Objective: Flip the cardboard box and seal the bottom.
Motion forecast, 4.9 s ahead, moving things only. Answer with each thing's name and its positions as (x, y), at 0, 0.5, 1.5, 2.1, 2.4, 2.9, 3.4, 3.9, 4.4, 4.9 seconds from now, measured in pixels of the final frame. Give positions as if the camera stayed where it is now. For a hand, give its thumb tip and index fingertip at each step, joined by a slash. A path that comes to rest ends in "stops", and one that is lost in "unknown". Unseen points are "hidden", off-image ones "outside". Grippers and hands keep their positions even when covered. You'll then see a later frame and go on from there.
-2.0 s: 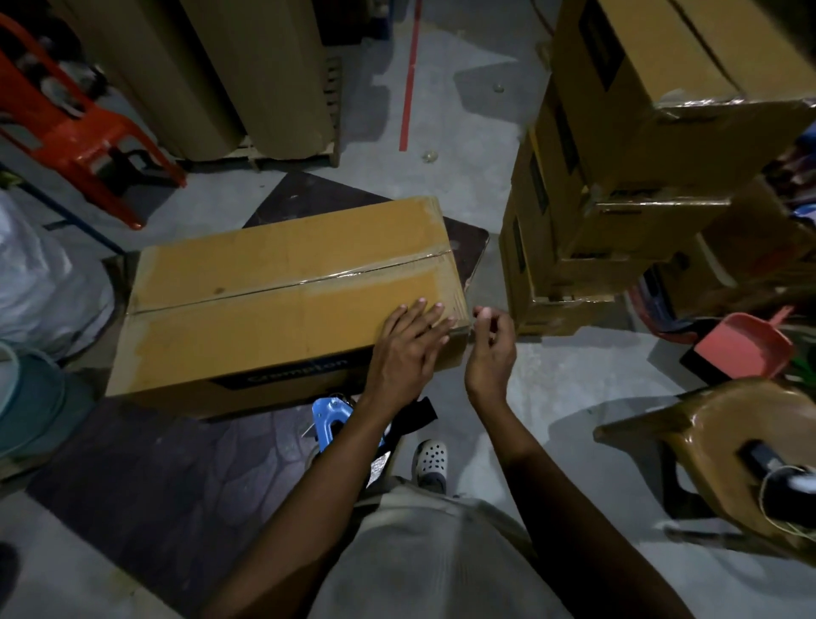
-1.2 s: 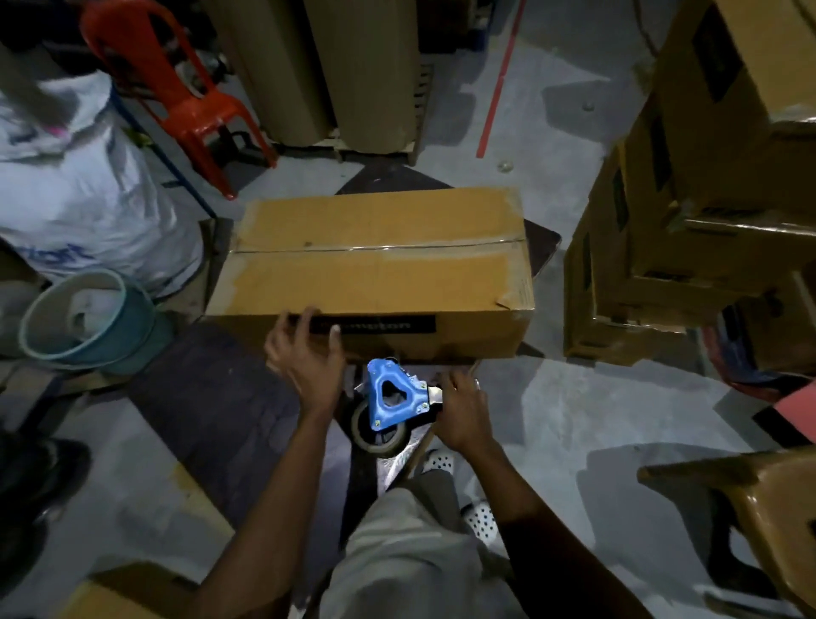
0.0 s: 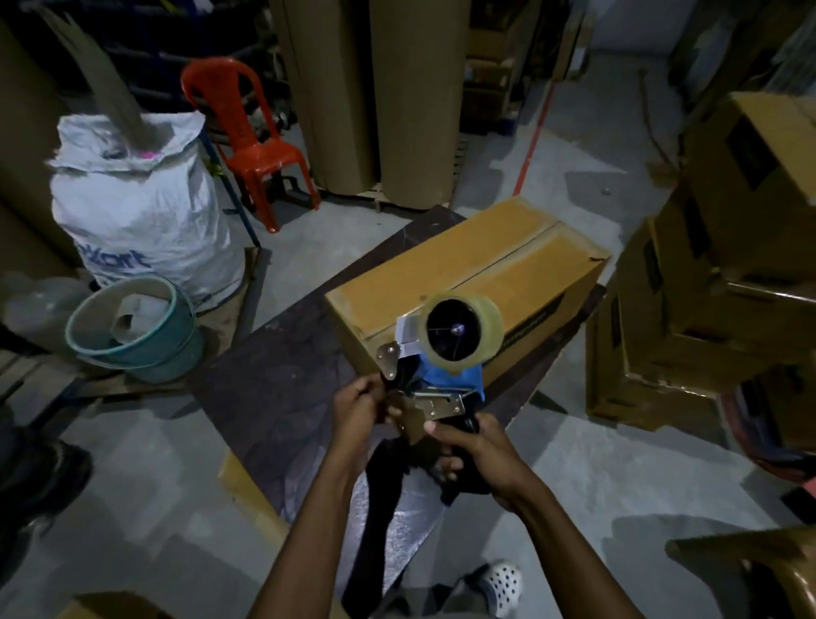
blue tape dispenser with tape roll: (444, 368) (452, 401) (426, 385) (418, 350) (425, 377) (409, 362) (407, 362) (410, 361) stops
left hand: (386, 395)/(395, 386) (390, 400)/(428, 441) (332, 376)/(346, 388) (343, 329)/(349, 333) (319, 292)/(308, 292) (320, 283)/(314, 282) (319, 306)/(313, 304) (304, 330)/(303, 328) (313, 361)/(308, 356) (318, 414)/(317, 412)
right hand: (424, 428)/(441, 439) (426, 468)/(436, 477) (427, 452)/(442, 467) (415, 409)/(429, 424) (426, 435)/(440, 442) (417, 422)/(425, 425) (409, 419)/(415, 415) (414, 423)/(417, 421) (413, 415)/(424, 419) (407, 412)/(429, 421)

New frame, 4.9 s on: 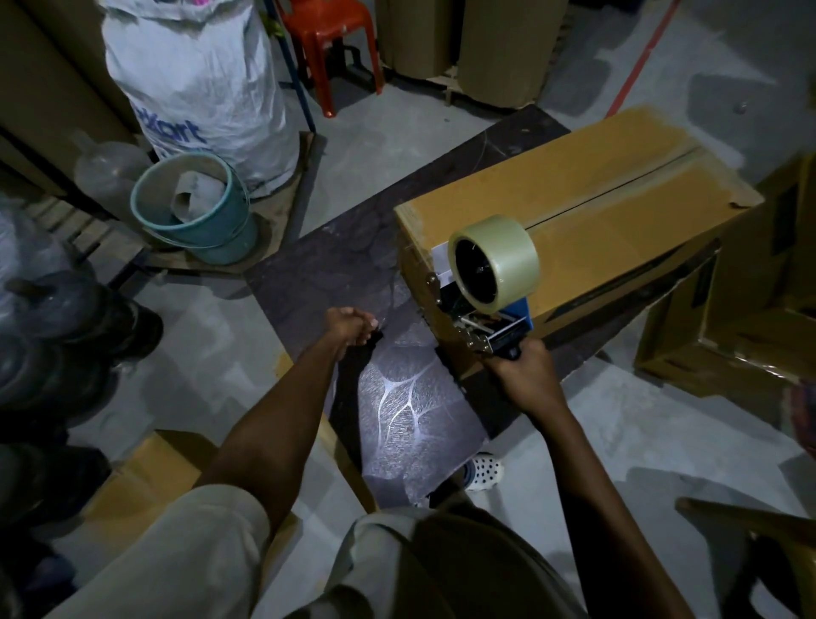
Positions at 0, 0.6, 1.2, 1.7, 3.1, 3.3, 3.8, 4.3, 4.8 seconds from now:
blue tape dispenser with tape roll: (491, 294) (488, 294) (488, 291) (490, 293) (515, 379) (518, 390) (545, 437) (533, 483) (414, 448)
left hand: (372, 328)/(372, 327) (374, 329)/(358, 330) (401, 209)/(405, 202) (417, 218)/(409, 195) (415, 233)/(406, 206) (417, 235)/(406, 207) (416, 235)/(404, 207) (418, 238)/(404, 210) (410, 332)/(398, 310)
right hand: (473, 350)/(496, 365) (474, 357)/(490, 365) (469, 350)/(489, 364) (468, 350)/(483, 358) (502, 402)/(511, 403) (507, 414)/(514, 416) (525, 458)/(538, 472) (538, 527)/(552, 542) (470, 454)/(471, 431)

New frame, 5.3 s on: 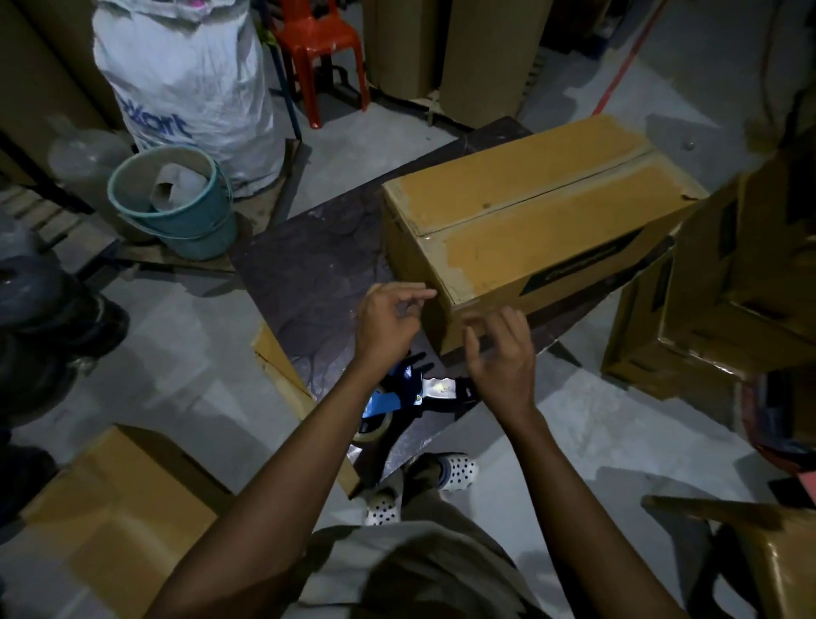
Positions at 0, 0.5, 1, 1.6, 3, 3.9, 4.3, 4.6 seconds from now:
left hand: (411, 307)/(430, 292) (459, 316)/(460, 290) (450, 279)/(448, 311) (462, 330)/(462, 325) (419, 306)/(412, 304) (417, 247)/(408, 234) (413, 202)/(372, 189) (397, 182)/(396, 193)
right hand: (478, 326)/(473, 324) (487, 319)/(474, 301) (506, 338)/(488, 310) (497, 337)/(482, 312) (446, 292)/(459, 302) (419, 243)/(427, 227) (421, 259)/(430, 236) (422, 258)/(426, 238)

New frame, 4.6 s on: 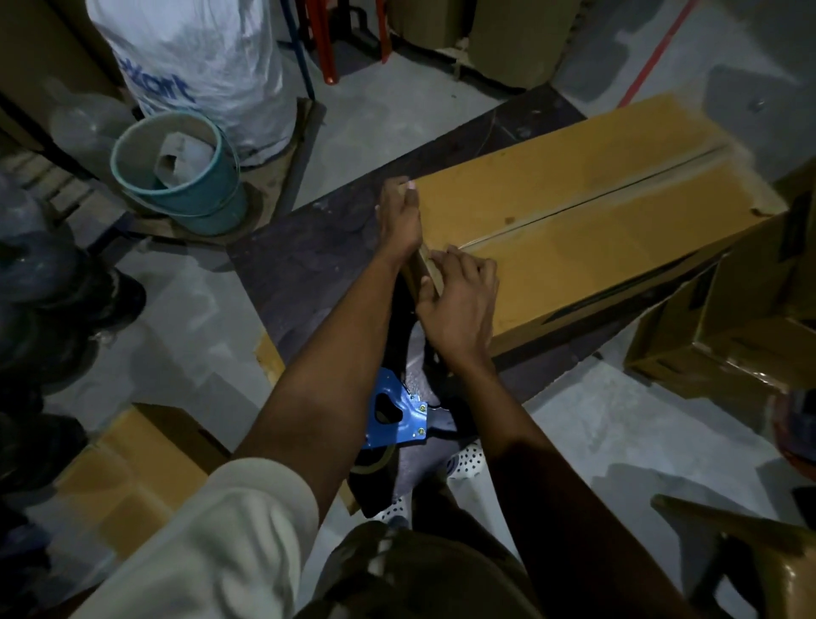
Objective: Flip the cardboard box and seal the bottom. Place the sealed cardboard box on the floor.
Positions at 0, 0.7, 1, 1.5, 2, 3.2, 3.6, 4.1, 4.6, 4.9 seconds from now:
Crompton cardboard box: (587, 217) (555, 243) (557, 265) (563, 260) (559, 256) (565, 246) stops
left hand: (410, 186)/(409, 195) (395, 264)/(393, 266) (422, 285)/(395, 261) (445, 305)/(417, 279) (452, 306)/(421, 280) (528, 350)/(540, 312) (581, 264)/(588, 227) (653, 162)/(646, 134) (644, 113)/(641, 94) (589, 125)/(581, 103)
right hand: (432, 283)/(439, 257) (560, 350)/(577, 360) (647, 393)/(629, 397) (610, 390)/(625, 392) (595, 386)/(625, 387) (540, 382)/(542, 340) (588, 275)/(591, 244) (656, 168)/(657, 138) (684, 145)/(711, 124) (692, 151)/(732, 129)

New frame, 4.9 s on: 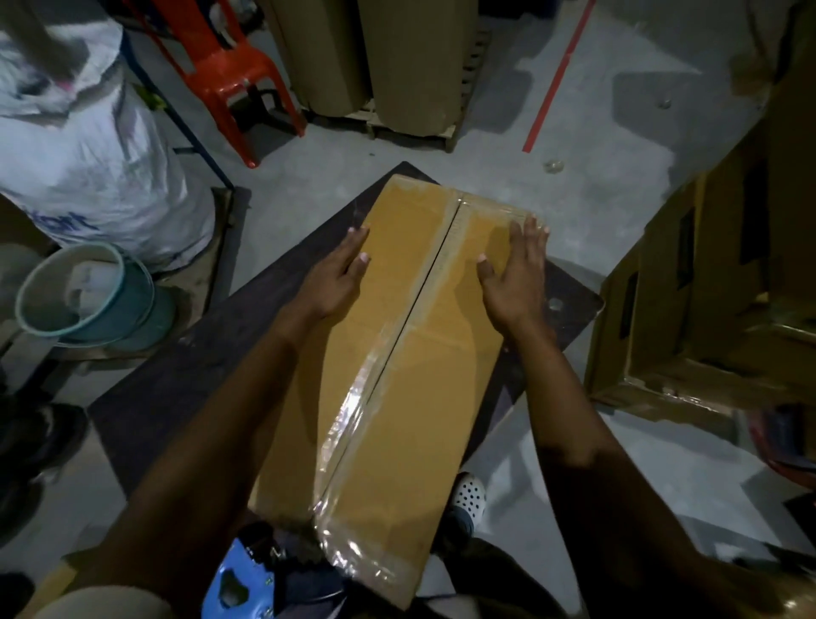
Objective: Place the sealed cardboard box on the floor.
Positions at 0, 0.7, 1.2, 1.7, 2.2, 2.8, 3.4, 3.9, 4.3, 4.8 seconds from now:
Crompton cardboard box: (389, 364) (376, 393) (375, 462) (577, 518) outside hidden outside outside outside hidden
left hand: (366, 252)/(364, 224) (237, 461)/(233, 427) (247, 530)/(238, 460) (424, 568)/(391, 409) unknown
right hand: (483, 253)/(521, 220) (378, 519)/(442, 476) (434, 604)/(501, 565) outside unknown

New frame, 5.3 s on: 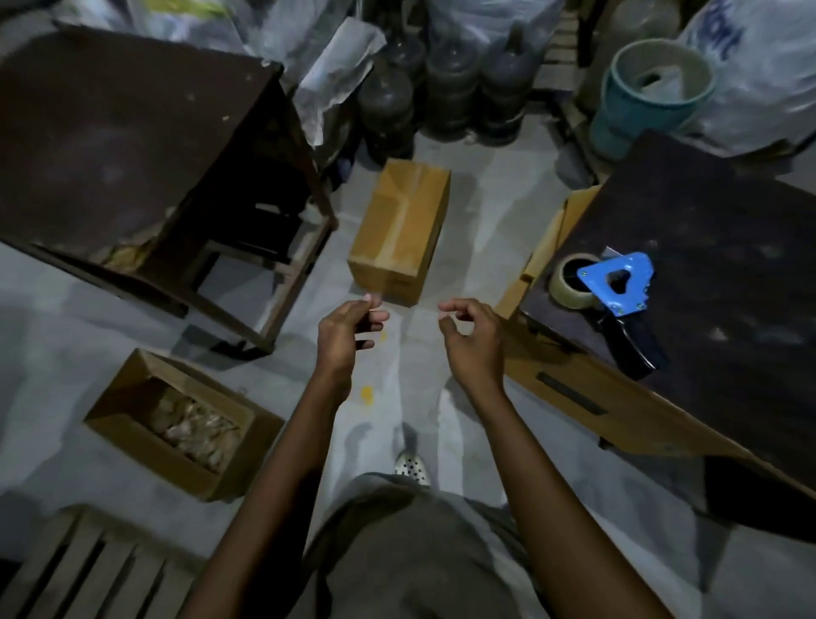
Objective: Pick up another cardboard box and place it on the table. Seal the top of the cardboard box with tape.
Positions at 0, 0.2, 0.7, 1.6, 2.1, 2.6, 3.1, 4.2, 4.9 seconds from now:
brown cardboard box: (400, 230) (400, 230) (400, 230) (407, 221) (395, 239) (394, 171) (511, 48) outside outside
left hand: (367, 302)/(382, 307) (353, 262)/(367, 270) (356, 177)/(361, 183) (369, 252)/(361, 249) (371, 136)/(352, 148) (367, 14)/(347, 18) outside outside outside
right hand: (445, 318)/(441, 310) (431, 276)/(428, 268) (417, 175)/(417, 172) (407, 259)/(421, 263) (428, 159)/(456, 188) (452, 74)/(485, 122) outside/(641, 8) outside outside

